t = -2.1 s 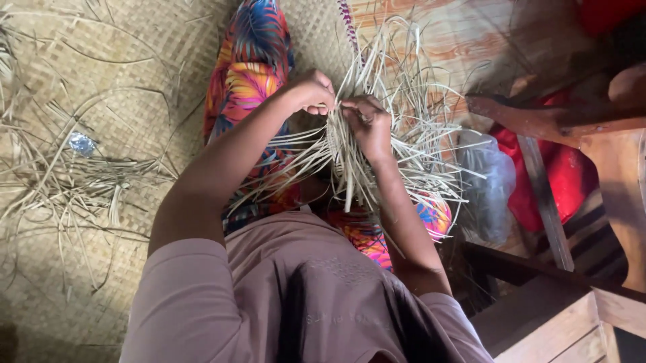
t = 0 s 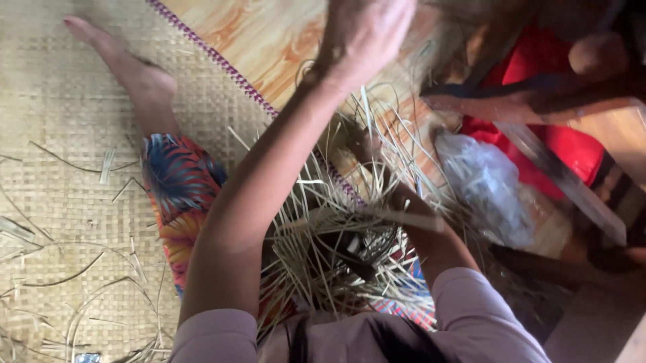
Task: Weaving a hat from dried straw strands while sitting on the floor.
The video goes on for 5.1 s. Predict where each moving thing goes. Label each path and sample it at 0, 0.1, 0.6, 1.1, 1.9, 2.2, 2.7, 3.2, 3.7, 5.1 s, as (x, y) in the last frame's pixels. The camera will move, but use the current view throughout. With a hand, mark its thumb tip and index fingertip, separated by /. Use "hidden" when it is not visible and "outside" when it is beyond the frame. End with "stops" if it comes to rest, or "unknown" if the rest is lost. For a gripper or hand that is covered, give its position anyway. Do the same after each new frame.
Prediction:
partly woven straw hat: (343, 247) (343, 247) (343, 247) (343, 247) (343, 247) (343, 247) (324, 224) (329, 221) (326, 218) (324, 211)
single dried straw strand: hidden hidden (473, 52) (381, 131) (308, 213) (284, 198) (304, 197) (296, 197) (293, 196) (280, 202)
left hand: (385, 11)/outside (385, 29)/outside (394, 95)/(393, 98) (363, 142)/(362, 140) (294, 214)/(300, 209) (220, 216)/(221, 212) (300, 202)/(300, 201) (287, 202)/(288, 195) (285, 210)/(282, 206) (245, 229)/(246, 236)
right hand: (361, 131)/(360, 128) (363, 133)/(361, 131) (465, 76)/(457, 76) (394, 131)/(388, 125) (328, 218)/(321, 215) (351, 199)/(344, 199) (317, 202)/(308, 200) (303, 198)/(301, 194) (302, 197)/(304, 192) (340, 169)/(341, 168)

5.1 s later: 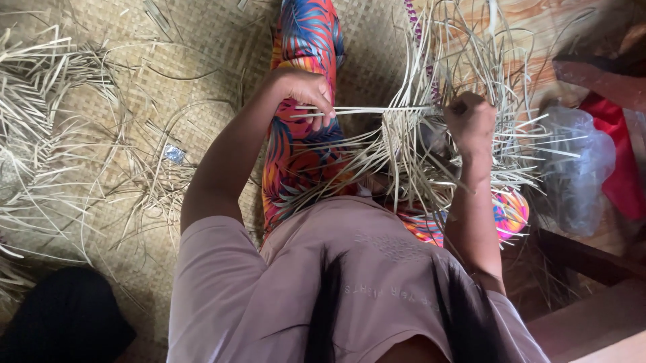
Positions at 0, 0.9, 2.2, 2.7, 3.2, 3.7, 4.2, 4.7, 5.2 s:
partly woven straw hat: (429, 139) (429, 145) (418, 150) stops
single dried straw strand: (373, 109) (371, 111) (371, 110) (377, 110) (380, 109) (380, 109) (378, 111) (379, 110) (401, 112)
left hand: (332, 117)/(326, 124) (326, 117)/(322, 123) (349, 110)/(347, 115) (363, 113)/(354, 120) (368, 106)/(370, 112) (376, 119)/(377, 110) (370, 118)/(379, 110) (373, 117)/(377, 113) (374, 113)/(371, 112)
right hand: (449, 108)/(450, 107) (418, 115)/(415, 111) (394, 112)/(392, 112) (390, 114)/(389, 110) (392, 113)/(390, 109) (392, 112)/(391, 108) (392, 112)/(392, 108) (390, 113)/(390, 110) (436, 111)/(433, 109)

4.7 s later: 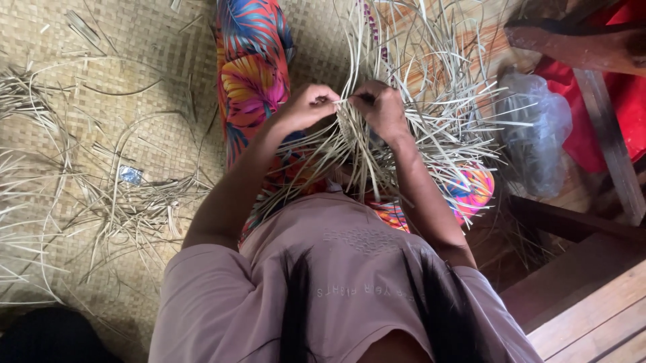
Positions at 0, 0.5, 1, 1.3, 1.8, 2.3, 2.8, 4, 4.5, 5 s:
partly woven straw hat: (380, 137) (384, 134) (390, 146) (386, 148) stops
single dried straw strand: (341, 101) (362, 100) (368, 107) (366, 109) (367, 109) (364, 109) (363, 108) (362, 108) hidden hidden
left hand: (335, 109)/(339, 104) (336, 104)/(334, 104) (344, 111)/(343, 112) (344, 113)/(345, 114) (346, 113)/(347, 115) (347, 113)/(348, 114) (347, 112)/(347, 112) (347, 111)/(348, 113) (345, 113)/(346, 115) (345, 114)/(343, 117)
right hand: (352, 102)/(351, 99) (397, 95)/(394, 92) (394, 114)/(393, 111) (380, 121)/(385, 117) (375, 129)/(383, 124) (371, 121)/(380, 120) (369, 119)/(379, 117) (360, 120)/(375, 123) (354, 123)/(360, 113) (350, 118)/(353, 105)

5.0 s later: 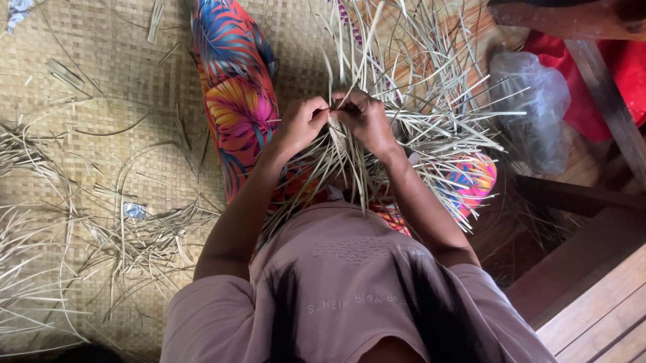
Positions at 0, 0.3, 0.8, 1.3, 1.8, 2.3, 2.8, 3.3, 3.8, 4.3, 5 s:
partly woven straw hat: (369, 141) (369, 141) (369, 140) (364, 137) (359, 144) (352, 143) (356, 139) (350, 147) (361, 142) (361, 145) (358, 147)
left hand: (327, 115)/(327, 118) (324, 112)/(328, 116) (325, 112)/(325, 114) (317, 112)/(318, 114) (320, 111)/(319, 114) (314, 108)/(315, 115) (310, 107)/(320, 99) (322, 101)/(322, 105) (313, 118)/(311, 115) (314, 116)/(315, 111) (317, 113)/(317, 116)
right hand: (332, 118)/(333, 105) (333, 123)/(338, 105) (335, 112)/(329, 107) (324, 109)/(323, 100) (323, 133)/(313, 125) (314, 133)/(307, 130) (317, 136)/(314, 133) (295, 157)/(278, 146) (314, 139)/(310, 133) (320, 127)/(314, 124) (333, 121)/(325, 118)

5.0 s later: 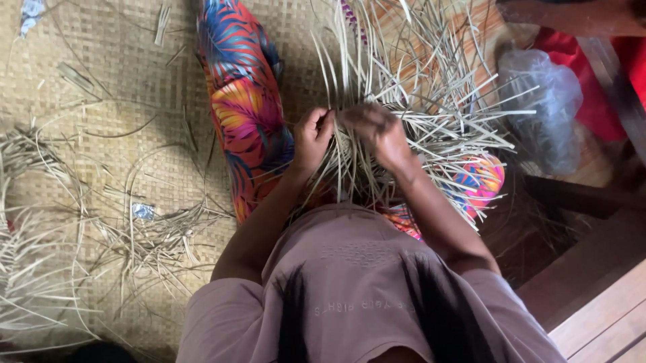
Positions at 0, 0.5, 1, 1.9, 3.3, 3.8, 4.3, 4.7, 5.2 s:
partly woven straw hat: (373, 146) (380, 147) (382, 144) (382, 141) (380, 150) (380, 150) (378, 151) (390, 152) (386, 149)
left hand: (333, 113)/(332, 116) (338, 118)/(336, 117) (336, 117)/(335, 120) (345, 111)/(339, 119) (337, 108)/(334, 123) (330, 107)/(329, 123) (319, 108)/(318, 117) (303, 120)/(301, 112) (396, 186)/(401, 187)
right hand: (349, 121)/(341, 118) (354, 96)/(356, 90) (350, 146)/(352, 147) (348, 162)/(348, 154) (373, 178)/(371, 176) (386, 206)/(383, 203) (389, 204)/(388, 207) (394, 200)/(393, 203) (403, 197)/(401, 198)

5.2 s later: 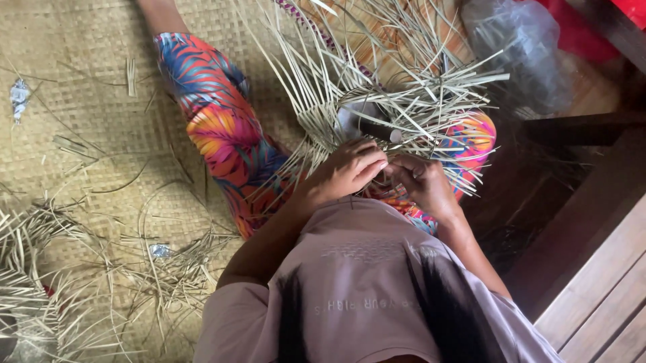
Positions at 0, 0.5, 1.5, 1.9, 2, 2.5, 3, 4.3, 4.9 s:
partly woven straw hat: (361, 129) (361, 129) (369, 143) (363, 138) (366, 139) (367, 137) (364, 138) (358, 141) (364, 136)
left hand: (382, 162)/(388, 162) (371, 164)/(372, 163) (374, 169)/(376, 170) (380, 199)/(381, 189) (380, 201)/(383, 191) (310, 132)/(284, 110) (329, 116)/(323, 100) (334, 126)/(323, 116) (342, 120)/(329, 120)
right hand: (390, 172)/(388, 173) (384, 172)/(383, 168) (422, 152)/(427, 151) outside (442, 11)/outside (359, 141)/(360, 118) (338, 172)/(341, 160) (346, 111)/(338, 106) (346, 114)/(348, 108)

